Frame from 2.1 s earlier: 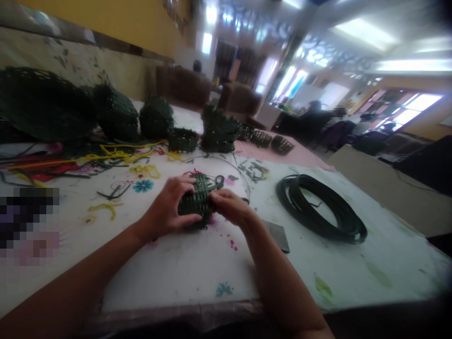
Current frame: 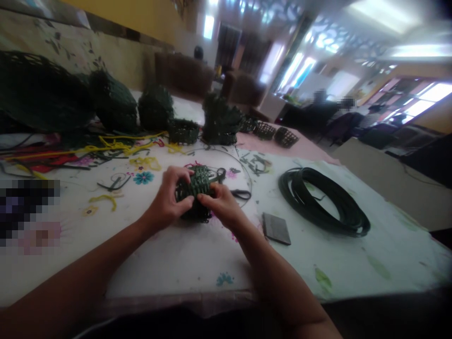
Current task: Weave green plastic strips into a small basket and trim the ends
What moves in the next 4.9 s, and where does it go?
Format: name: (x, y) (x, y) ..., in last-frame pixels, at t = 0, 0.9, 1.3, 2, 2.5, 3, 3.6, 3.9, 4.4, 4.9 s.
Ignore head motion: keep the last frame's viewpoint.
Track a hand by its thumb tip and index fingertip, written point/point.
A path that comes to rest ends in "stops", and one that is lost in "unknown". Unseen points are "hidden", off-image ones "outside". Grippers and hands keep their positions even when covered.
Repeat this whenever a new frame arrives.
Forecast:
left hand: (191, 197)/(188, 184) (189, 197)/(187, 186) (189, 197)/(188, 186) (191, 202)/(191, 186) (197, 206)/(194, 188) (197, 202)/(194, 186) (198, 203)/(196, 188) (190, 195)/(195, 188) stops
right hand: (197, 196)/(205, 200) (209, 187)/(217, 202) (211, 191)/(220, 203) (206, 191)/(221, 203) (206, 193)/(223, 203) (203, 192)/(211, 201) (197, 199)/(206, 202) (198, 198)/(201, 199) (198, 200)/(204, 201) (208, 188)/(209, 199)

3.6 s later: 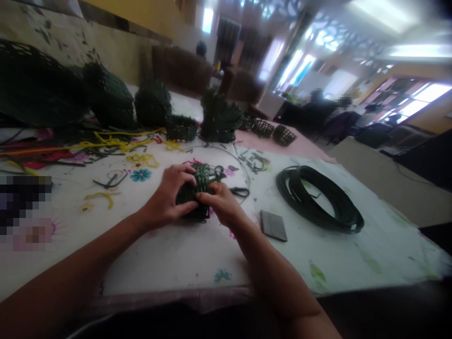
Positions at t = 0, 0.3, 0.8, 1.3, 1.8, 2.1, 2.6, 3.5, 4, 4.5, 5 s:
small green woven basket: (195, 191) (194, 193) (196, 192) (194, 190) (194, 192) (194, 192) (195, 191) (175, 171) (171, 171) (177, 172) (168, 166)
left hand: (196, 201)/(195, 186) (188, 193)/(194, 186) (191, 198)/(194, 186) (189, 195)/(191, 184) (188, 199)/(191, 187) (188, 199)/(192, 186) (190, 200)/(193, 192) (171, 182)/(160, 150) (176, 187)/(168, 155) (181, 188)/(172, 155) (172, 177)/(159, 148)
right hand: (196, 197)/(204, 200) (196, 196)/(199, 197) (197, 198)/(203, 199) (207, 186)/(208, 197) (204, 187)/(218, 200) (203, 186)/(216, 200) (197, 199)/(203, 201) (219, 179)/(220, 184) (236, 197)/(232, 190) (240, 195)/(231, 187) (238, 193)/(228, 186)

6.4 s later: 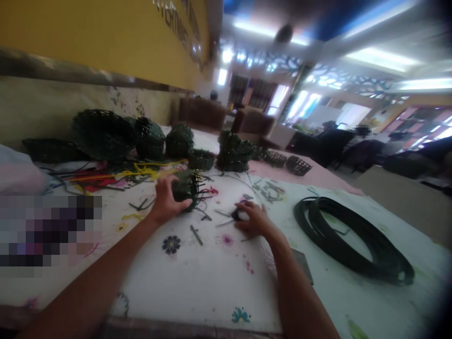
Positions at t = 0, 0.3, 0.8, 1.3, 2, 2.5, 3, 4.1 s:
small green woven basket: (186, 188) (189, 187) (194, 189) (194, 190) (194, 190) (198, 192) (200, 193) (201, 196)
black-handled scissors: (235, 216) (236, 216) (236, 215) (236, 215) (236, 216) (239, 198) (236, 199) (231, 200)
left hand: (189, 198)/(178, 180) (186, 203)/(180, 182) (190, 209)/(192, 190) (188, 209)/(192, 190) (187, 208)/(190, 183) (191, 211)/(195, 190) (194, 213)/(201, 194) (194, 216)/(203, 197)
right hand: (238, 223)/(236, 206) (248, 227)/(238, 207) (246, 226)/(243, 210) (253, 222)/(241, 210) (247, 222)/(241, 214) (247, 210)/(243, 190) (246, 212)/(239, 192) (243, 215)/(236, 193)

